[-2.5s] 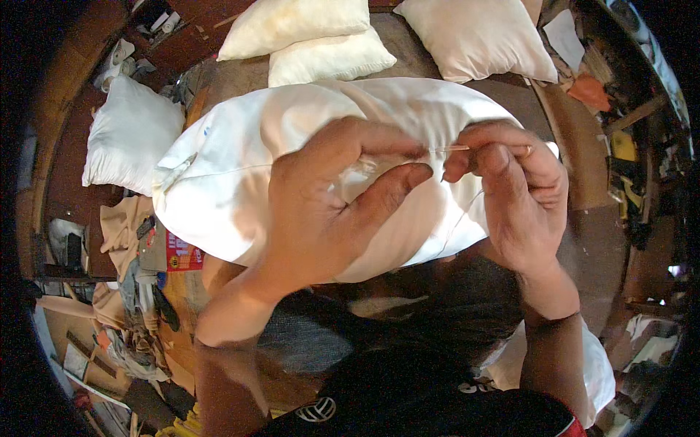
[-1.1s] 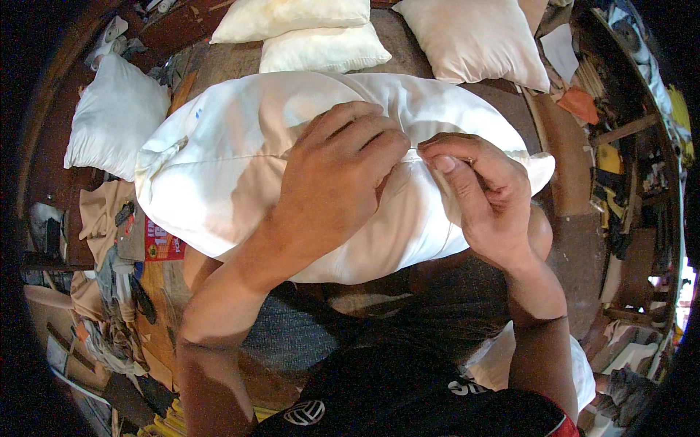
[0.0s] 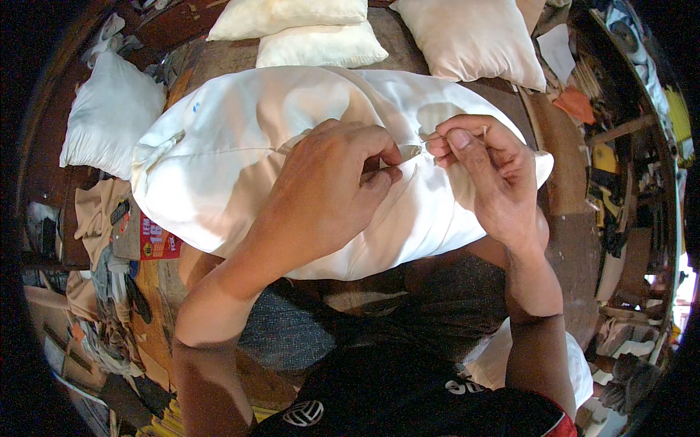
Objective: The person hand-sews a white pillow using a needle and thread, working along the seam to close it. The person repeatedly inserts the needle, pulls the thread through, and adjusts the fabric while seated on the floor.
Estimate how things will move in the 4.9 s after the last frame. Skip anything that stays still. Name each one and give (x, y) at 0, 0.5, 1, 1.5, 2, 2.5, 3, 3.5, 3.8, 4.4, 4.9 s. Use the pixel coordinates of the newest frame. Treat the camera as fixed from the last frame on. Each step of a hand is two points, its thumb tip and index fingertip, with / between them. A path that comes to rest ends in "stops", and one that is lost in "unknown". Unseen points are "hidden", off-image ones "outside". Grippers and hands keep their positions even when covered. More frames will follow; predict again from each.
large white satin pillow with open seam: (337, 169) (340, 170) (342, 172) (342, 174) (347, 174) (360, 170) (341, 164) (350, 156) (347, 150) (408, 170) (408, 170)
curved sewing needle with thread: (440, 139) (443, 137) (442, 139) (440, 146) (439, 145) (365, 172) hidden hidden hidden (471, 161) (564, 156)
left hand: (391, 173)/(385, 162) (386, 167)/(388, 160) (387, 166)/(388, 160) (389, 169)/(393, 162) (390, 174)/(395, 160) (344, 182)/(337, 169) unknown
right hand: (457, 135)/(437, 132) (454, 133)/(435, 134) (453, 133)/(434, 136) (451, 131)/(433, 141) (450, 136)/(429, 140) (470, 155)/(453, 135) (471, 143)/(468, 130) (507, 122)/(505, 114) (509, 126)/(509, 117) (474, 195)/(476, 155) (597, 164)/(578, 137)

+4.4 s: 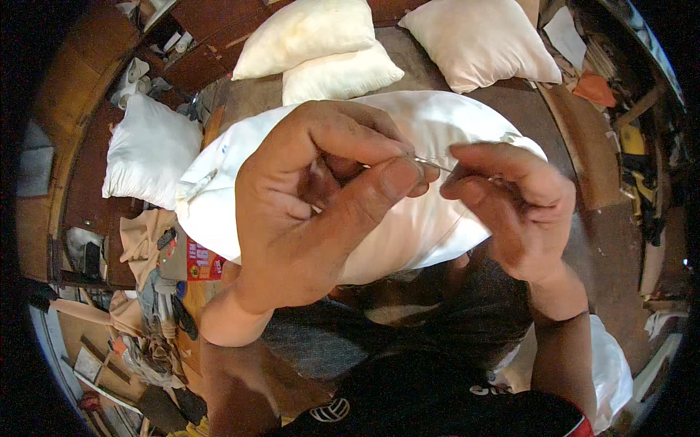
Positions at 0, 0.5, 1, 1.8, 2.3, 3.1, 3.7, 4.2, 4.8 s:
large white satin pillow with open seam: (366, 180) (366, 180) (340, 182) (358, 177) (362, 178) (360, 181) (361, 184) stops
curved sewing needle with thread: (435, 165) (535, 142) (457, 139) (430, 140) (421, 144) (424, 144) (417, 151) (415, 157) (417, 160)
left hand: (405, 177)/(387, 160) (379, 154)/(377, 143) (383, 163)/(386, 146) (364, 165)/(380, 146) (365, 163)/(378, 148) (369, 160)/(362, 158) (373, 191)/(366, 180) (374, 189)/(376, 175) (385, 186)/(384, 177)
right hand: (457, 195)/(450, 159) (570, 141)/(546, 120) (469, 135)/(459, 124) (440, 144)/(428, 136) (431, 153)/(422, 142) (436, 138)/(423, 145) (426, 149)/(414, 150) (428, 147)/(414, 155) (432, 146)/(418, 155)

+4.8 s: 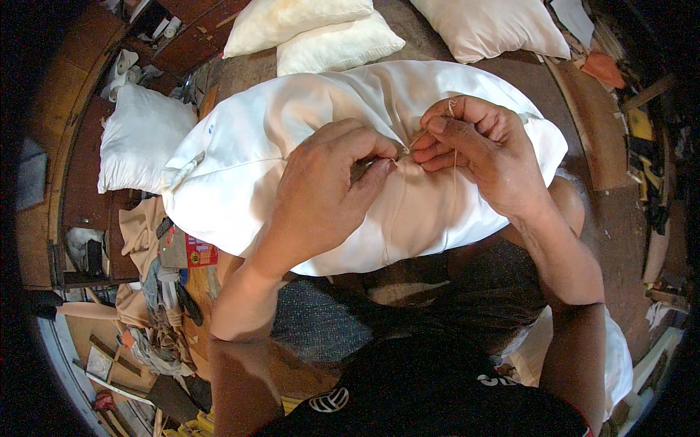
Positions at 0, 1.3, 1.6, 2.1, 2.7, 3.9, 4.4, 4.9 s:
large white satin pillow with open seam: (361, 166) (364, 162) (368, 147) (380, 150) (423, 188) (378, 164) stops
curved sewing needle with thread: (422, 134) (275, 172) (122, 199) (105, 290) (296, 277) (468, 128) (451, 131) (428, 155)
left hand: (386, 165)/(384, 155) (240, 182)/(237, 186) (100, 219)/(106, 216) (99, 281)/(102, 273) (238, 295)/(210, 266) (392, 154)/(400, 140) (383, 156)/(396, 142) (397, 157)/(402, 147)
right hand: (439, 118)/(424, 129) (475, 133)/(464, 115) (540, 89)/(537, 82) (569, 100)/(575, 96) (575, 221)/(542, 144) (478, 131)/(461, 123) (458, 139)/(446, 131) (439, 161)/(428, 154)

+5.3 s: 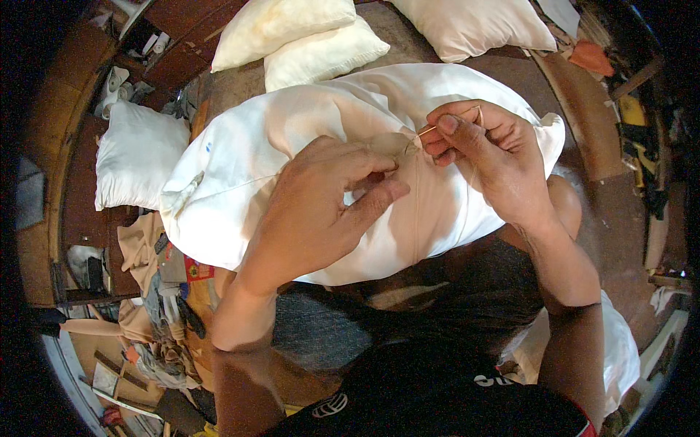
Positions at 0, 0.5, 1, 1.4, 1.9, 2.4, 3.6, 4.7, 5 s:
large white satin pillow with open seam: (359, 173) (368, 170) (372, 170) stops
curved sewing needle with thread: (435, 127) (438, 124) (432, 128) (423, 133) (419, 139) (419, 135) (416, 143) (408, 156) (332, 192)
left hand: (389, 190)/(380, 172) (381, 184)/(371, 174) (378, 179)/(371, 171) (375, 177)/(373, 168) (376, 178)/(374, 169) (377, 176)/(370, 171) (374, 179)/(374, 172) (383, 181)/(388, 172) (314, 192)/(310, 189)
right hand: (449, 117)/(429, 124) (440, 122)/(423, 130) (432, 127)/(418, 133) (431, 126)/(414, 136) (431, 126)/(416, 142) (432, 121)/(416, 138) (426, 129)/(411, 147) (426, 129)/(407, 141) (440, 135)/(418, 126)

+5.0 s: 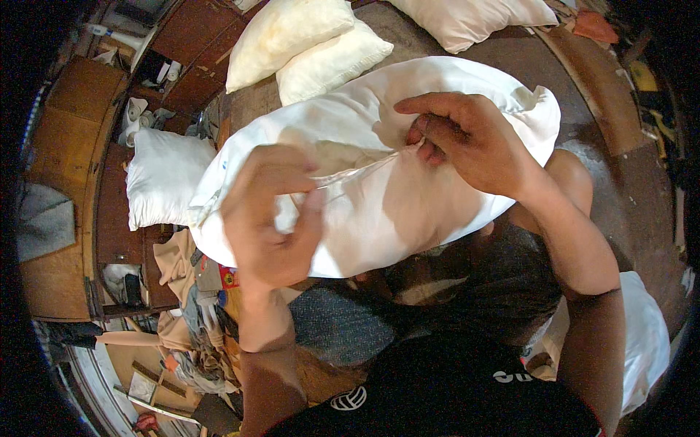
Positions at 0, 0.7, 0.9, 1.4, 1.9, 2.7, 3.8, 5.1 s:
large white satin pillow with open seam: (372, 167) (368, 171) (363, 173) (353, 170) (353, 170) (346, 173) (346, 175) (353, 176)
curved sewing needle with thread: (320, 188) (131, 328) (134, 328) (338, 245) (426, 118) (403, 134) (388, 161) (399, 142)
left hand: (306, 190)/(299, 187) (128, 326)/(132, 323) (124, 327)/(127, 323) (312, 255)/(281, 251) (351, 159)/(355, 129) (352, 171)/(354, 155) (352, 164)/(352, 155) (345, 189)/(347, 168)
right hand: (425, 123)/(404, 118) (435, 120)/(409, 105) (438, 109)/(408, 97) (383, 273)/(357, 232) (437, 119)/(417, 116) (408, 137)/(399, 132) (395, 159)/(389, 160) (400, 141)/(396, 153)

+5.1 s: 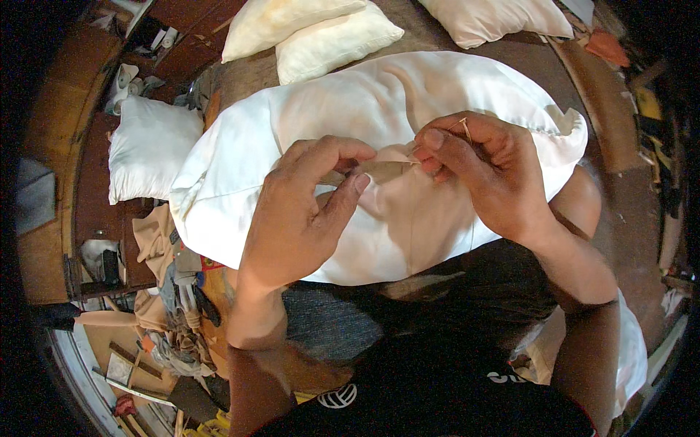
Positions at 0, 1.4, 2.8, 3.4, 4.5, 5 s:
curved sewing needle with thread: (429, 138) (449, 131) (445, 140) (442, 139) (438, 138) (436, 142)
left hand: (358, 182)/(364, 158) (314, 170)/(313, 136) (391, 182)/(394, 173) (377, 164)/(388, 167) (388, 193)/(390, 175) (383, 191)/(382, 180)
right hand: (432, 138)/(422, 149) (465, 121)/(442, 128) (465, 130)/(442, 130) (461, 127)/(440, 127) (456, 128)/(437, 132) (444, 136)/(431, 144)

